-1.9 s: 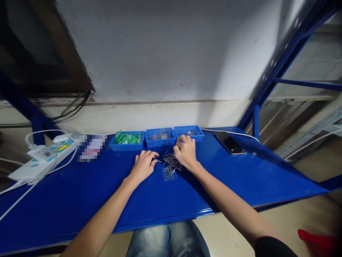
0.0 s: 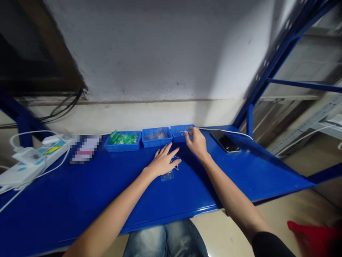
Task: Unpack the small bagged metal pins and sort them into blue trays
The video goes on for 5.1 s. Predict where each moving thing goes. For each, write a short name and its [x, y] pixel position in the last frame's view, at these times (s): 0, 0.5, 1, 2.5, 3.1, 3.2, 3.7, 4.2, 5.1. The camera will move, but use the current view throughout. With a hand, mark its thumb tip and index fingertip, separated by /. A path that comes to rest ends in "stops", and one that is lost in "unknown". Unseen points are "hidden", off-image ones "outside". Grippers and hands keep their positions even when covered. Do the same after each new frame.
small clear plastic bag of pins: [167, 176] [155, 184] [154, 182] stops
thin metal pin: hidden hidden hidden [155, 155] [172, 132] [185, 128] hidden hidden hidden
left hand: [179, 162]/[178, 150] [167, 167]/[170, 159] [154, 154]/[155, 154] [151, 153]/[153, 152] [152, 160]/[151, 161] [151, 161]/[151, 161] [146, 157]/[148, 158] [148, 155]/[150, 159] [152, 160]/[152, 162]
right hand: [186, 133]/[186, 129] [172, 155]/[170, 156] [162, 149]/[163, 154] [159, 155]/[159, 156] [176, 136]/[175, 136] [186, 130]/[186, 127] [161, 153]/[160, 150] [158, 159]/[157, 154] [167, 148]/[165, 146]

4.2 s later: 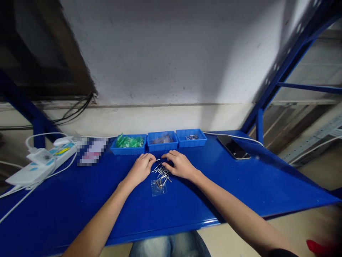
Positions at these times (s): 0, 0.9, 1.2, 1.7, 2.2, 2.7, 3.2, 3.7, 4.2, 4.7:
thin metal pin: hidden hidden hidden hidden hidden [150, 166] [159, 160] [179, 136] hidden hidden
left hand: [153, 159]/[155, 163] [157, 164]/[158, 167] [158, 165]/[158, 166] [158, 160]/[160, 157] [157, 159]/[157, 164] [146, 165]/[148, 167] [156, 159]/[157, 158] [156, 166]/[158, 165] [153, 159]/[153, 164] [156, 158]/[156, 164]
right hand: [164, 163]/[162, 158] [173, 153]/[171, 150] [165, 163]/[164, 160] [163, 164]/[163, 163] [163, 161]/[163, 160] [184, 144]/[185, 139] [163, 161]/[164, 161] [182, 142]/[182, 142] [163, 162]/[163, 159] [164, 160]/[165, 160]

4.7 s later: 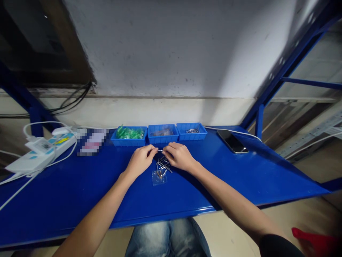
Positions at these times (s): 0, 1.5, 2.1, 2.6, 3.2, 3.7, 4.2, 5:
thin metal pin: hidden hidden hidden hidden [104, 220] [152, 161] [162, 151] hidden
left hand: [157, 150]/[156, 155] [152, 161]/[153, 160] [155, 150]/[158, 150] [157, 156]/[158, 159] [203, 174]/[205, 174] unknown
right hand: [165, 152]/[166, 152] [160, 160]/[160, 157] [161, 156]/[160, 156] [185, 135]/[188, 130] [122, 213]/[118, 210] [159, 163]/[160, 170] [169, 151]/[169, 158] [176, 145]/[176, 143]

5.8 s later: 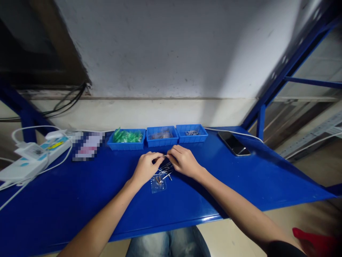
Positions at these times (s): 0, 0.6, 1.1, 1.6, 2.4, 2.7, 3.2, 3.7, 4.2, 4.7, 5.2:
thin metal pin: hidden hidden hidden hidden [166, 150] [193, 132] hidden hidden hidden hidden hidden
left hand: [163, 157]/[165, 157] [157, 160]/[157, 162] [160, 155]/[162, 156] [160, 162]/[161, 166] [159, 158]/[159, 165] [156, 165]/[155, 169] [157, 164]/[156, 167] [159, 160]/[158, 164] stops
right hand: [169, 154]/[170, 156] [170, 155]/[169, 151] [169, 156]/[169, 156] [176, 149]/[175, 146] [174, 152]/[176, 155] [193, 134]/[196, 132] [175, 149]/[175, 147] [172, 153]/[172, 151] [169, 159]/[168, 156] stops

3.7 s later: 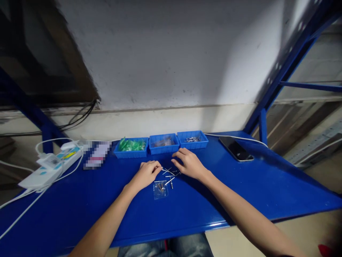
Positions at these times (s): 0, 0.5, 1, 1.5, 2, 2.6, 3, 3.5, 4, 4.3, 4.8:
thin metal pin: [165, 170] [164, 170] [164, 170] [164, 169] [164, 163] [163, 164] [190, 136] hidden hidden hidden hidden
left hand: [161, 167]/[160, 171] [161, 168]/[160, 171] [160, 169]/[160, 171] [161, 168]/[160, 171] [160, 162]/[161, 165] [159, 161]/[160, 166] [167, 168]/[164, 168] [163, 167]/[163, 167] [159, 161]/[162, 164] [162, 163]/[162, 163] [163, 162]/[164, 166]
right hand: [173, 160]/[172, 158] [169, 165]/[169, 163] [169, 166]/[168, 163] [169, 166]/[168, 163] [168, 166]/[167, 163] [167, 165]/[167, 166] [194, 140]/[194, 139] [169, 164]/[168, 162] [168, 166]/[167, 165] [169, 164]/[169, 165] [171, 163]/[170, 164]

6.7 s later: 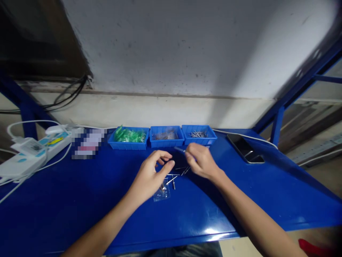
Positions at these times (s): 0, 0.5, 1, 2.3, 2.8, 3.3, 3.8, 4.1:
thin metal pin: hidden hidden hidden [162, 175] [166, 163] [166, 160] [168, 159] [199, 134]
right hand: [188, 150]/[188, 157] [181, 160]/[181, 155] [173, 169]/[173, 170] [207, 135]/[210, 132] [169, 167]/[168, 162] [170, 163]/[170, 161] [177, 159]/[176, 161] [202, 135]/[202, 135]

